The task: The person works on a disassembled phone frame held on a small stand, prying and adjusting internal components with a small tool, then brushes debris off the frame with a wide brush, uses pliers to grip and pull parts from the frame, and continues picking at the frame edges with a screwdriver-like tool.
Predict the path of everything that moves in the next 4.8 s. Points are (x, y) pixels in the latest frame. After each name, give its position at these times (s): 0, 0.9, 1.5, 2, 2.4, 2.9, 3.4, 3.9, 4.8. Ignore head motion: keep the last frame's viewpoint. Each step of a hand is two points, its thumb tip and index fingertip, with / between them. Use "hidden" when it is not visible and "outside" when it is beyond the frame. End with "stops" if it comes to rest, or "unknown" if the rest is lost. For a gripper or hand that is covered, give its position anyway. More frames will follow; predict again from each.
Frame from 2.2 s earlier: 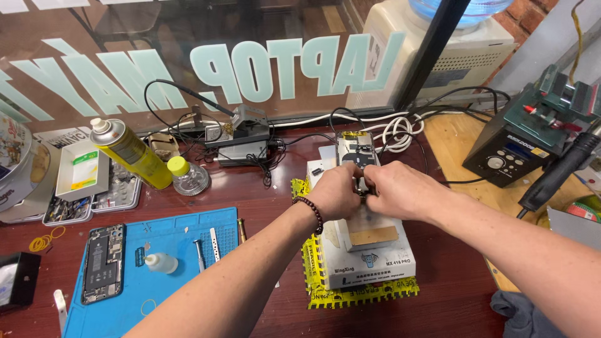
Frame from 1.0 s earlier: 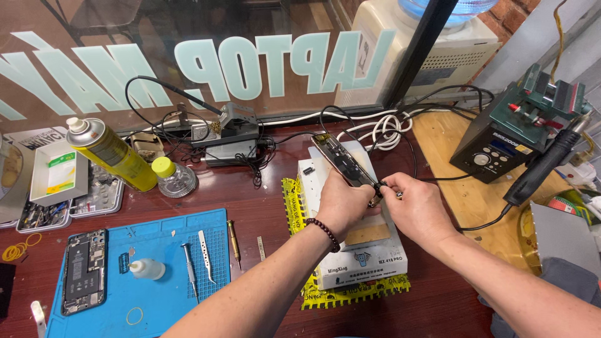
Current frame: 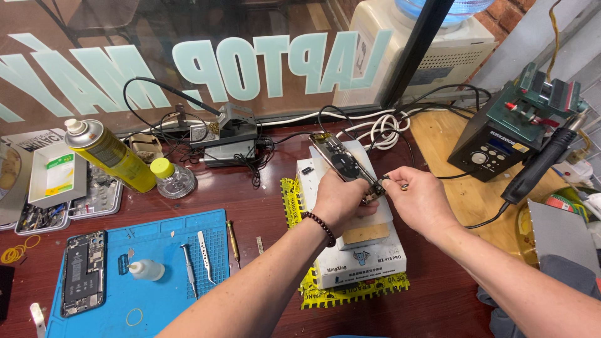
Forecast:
disassembled phone frame with yellow tape: (345, 164) (376, 196) (405, 203) (411, 205) (418, 218) (410, 215) (413, 214) (423, 176) (514, 177)
brass precision screwdriver: (404, 187) (439, 252) (492, 254) (513, 252) (539, 263) (525, 259) (493, 259) (489, 252) (563, 236)
small black and silver phone component: (383, 178) (420, 213) (477, 207) (514, 201) (554, 216) (533, 213) (484, 217) (472, 216) (451, 239)
left hand: (368, 184)/(368, 181) (389, 213)/(390, 213) (420, 218)/(423, 217) (427, 217)/(427, 219) (434, 239)/(418, 241) (421, 235)/(388, 220) (414, 232)/(407, 233) (421, 190)/(417, 192) (476, 183)/(474, 179)
right hand: (386, 183)/(388, 182) (425, 209)/(421, 215) (483, 207)/(478, 209) (508, 201)/(505, 201) (534, 211)/(543, 214) (519, 209)/(524, 212) (484, 216)/(479, 218) (477, 214)/(477, 220) (534, 189)/(522, 194)

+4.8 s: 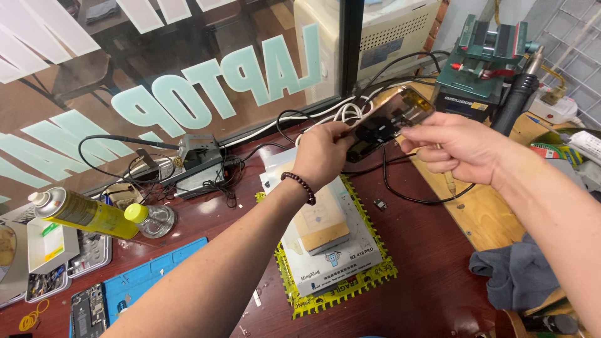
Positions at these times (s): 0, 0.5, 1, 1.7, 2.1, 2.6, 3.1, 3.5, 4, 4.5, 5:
disassembled phone frame with yellow tape: (387, 123) (423, 160) (415, 183) (420, 158) (386, 119) (350, 125) (346, 127) (347, 125) (346, 129) (346, 127) (341, 157)
brass precision screwdriver: (449, 177) hidden hidden hidden (435, 191) (408, 190) (406, 191) (407, 191) (407, 192) (408, 192) (420, 173)
left hand: (350, 139)/(351, 136) (371, 154)/(368, 128) (344, 160)/(343, 150) (337, 169)/(338, 163) (315, 149)/(326, 137) (290, 156)/(298, 145) (293, 167)/(301, 146) (294, 168)/(301, 143) (296, 171)/(302, 147) (298, 174)/(305, 150) (308, 170)/(317, 164)
right hand: (405, 131)/(405, 140) (436, 176)/(436, 172) (429, 195)/(429, 186) (428, 172)/(431, 185) (429, 127)/(417, 146) (393, 129)/(384, 148) (390, 127)/(382, 146) (390, 127)/(382, 144) (389, 126)/(380, 145) (390, 128)/(380, 142) (368, 120)/(373, 139)

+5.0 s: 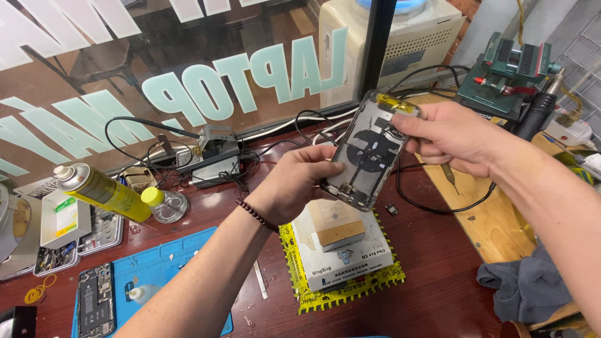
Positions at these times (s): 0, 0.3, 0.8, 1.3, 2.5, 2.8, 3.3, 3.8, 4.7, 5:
disassembled phone frame with yellow tape: (370, 150) (342, 134) (338, 125) (337, 128) (326, 143) (319, 148) (317, 150) (316, 149) (316, 151) (310, 157)
brass precision screwdriver: (446, 169) (421, 143) (408, 158) (415, 205) (412, 210) (406, 215) (406, 214) (402, 210) (404, 217) (450, 187)
left hand: (339, 161)/(346, 156) (329, 156)/(329, 148) (342, 154)/(332, 140) (328, 153)/(329, 143) (309, 128)/(338, 138) (293, 124)/(339, 141) (281, 128)/(331, 139) (272, 131)/(328, 131) (276, 132)/(323, 131) (278, 142)/(308, 141)
right hand: (398, 116)/(400, 135) (390, 138)/(386, 142) (375, 163)/(378, 160) (388, 156)/(380, 151) (381, 167)/(370, 163) (380, 168)/(362, 168) (375, 163)/(360, 164) (368, 169)/(357, 164) (369, 172)/(358, 170) (448, 123)/(436, 138)

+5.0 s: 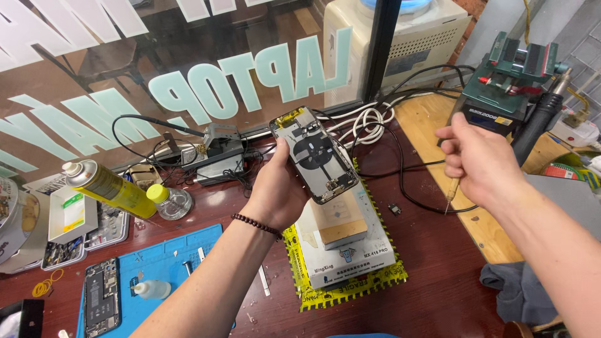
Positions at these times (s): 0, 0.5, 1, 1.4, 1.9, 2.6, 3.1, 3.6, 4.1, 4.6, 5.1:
disassembled phone frame with yellow tape: (314, 154) (315, 169) (327, 184) (326, 190) stops
brass precision screwdriver: (454, 184) (453, 196) (429, 191) (401, 199) (429, 170) (444, 161) (447, 160) (443, 162) (445, 167) (431, 177) (446, 209)
small black and silver phone component: (394, 209) (394, 209) (394, 209) (393, 200) (423, 138) (451, 130) (455, 129) (447, 131) (441, 132) (413, 149) (401, 215)
left hand: (281, 139)/(311, 138) (288, 153)/(312, 157) (306, 163)/(323, 172) (311, 173)/(305, 175) (313, 178)/(297, 174) (314, 183)/(292, 171) (315, 184)/(294, 171) (316, 185)/(293, 173) (315, 186)/(296, 174) (314, 187)/(297, 173) (308, 191)/(294, 178)
right hand: (452, 121)/(439, 135) (462, 155)/(465, 148) (413, 196)/(415, 197) (392, 211)/(403, 205) (433, 147)/(419, 147) (460, 134)/(438, 135) (462, 134)/(439, 132) (456, 136)/(435, 134) (455, 135)/(437, 123) (420, 155)/(409, 149) (431, 212)/(433, 216)

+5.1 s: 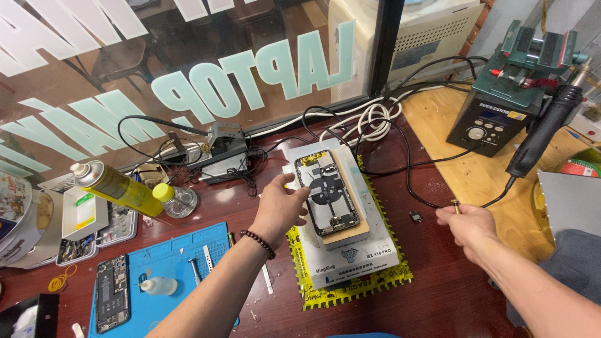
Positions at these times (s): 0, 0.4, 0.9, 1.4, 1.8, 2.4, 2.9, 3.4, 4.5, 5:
disassembled phone frame with yellow tape: (327, 192) (327, 192) (327, 192) (327, 192) (327, 192) (327, 192) (327, 192) (327, 192) (322, 184) (330, 169)
brass precision screwdriver: (456, 207) (443, 209) (374, 202) (327, 193) (236, 240) (203, 292) (203, 274) stops
wide brush with orange handle: hidden hidden hidden hidden outside outside outside outside (390, 198) (377, 184)
left hand: (308, 191)/(295, 177) (304, 205)/(302, 197) (310, 228)/(304, 219) (308, 202)/(317, 208) (224, 226)/(225, 225) (191, 280)/(189, 281) (63, 335)/(71, 337) outside (308, 193)/(300, 196) (317, 170)/(315, 173)
right hand: (440, 211)/(443, 214) (428, 183)/(417, 195) (356, 216)/(356, 214) (327, 207)/(327, 191) (261, 234)/(261, 225) (235, 263)/(246, 260) (181, 272)/(179, 267) (110, 283)/(112, 276) (357, 181)/(357, 182) (345, 175)/(350, 176)

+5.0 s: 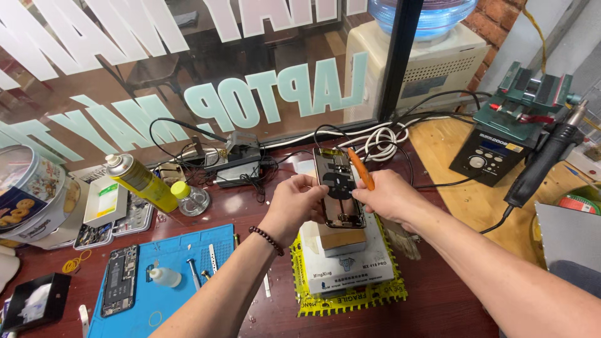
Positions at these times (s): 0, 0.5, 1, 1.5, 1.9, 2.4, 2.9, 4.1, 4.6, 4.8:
disassembled phone frame with yellow tape: (339, 187) (295, 151) (292, 159) (290, 159) (283, 154) (278, 151) (280, 163) (330, 202) stops
wide brush with orange handle: (381, 202) (395, 156) (341, 171) (335, 168) (352, 162) (342, 155) (321, 172) (464, 287) (453, 284) (453, 284)
left hand: (327, 186)/(325, 189) (269, 124)/(314, 134) (261, 131)/(315, 143) (254, 134)/(309, 143) (247, 125)/(302, 134) (248, 123)/(300, 136) (250, 135)/(292, 149) (329, 199)/(328, 189) (315, 198)/(296, 181) (309, 200)/(294, 188)
right hand: (353, 194)/(358, 196) (383, 123)/(384, 141) (344, 153)/(341, 149) (345, 174)/(341, 165) (348, 169)/(345, 166) (341, 167)/(336, 156) (324, 187)/(319, 174) (446, 269)/(457, 254) (406, 241)/(409, 230) (407, 238)/(410, 230)

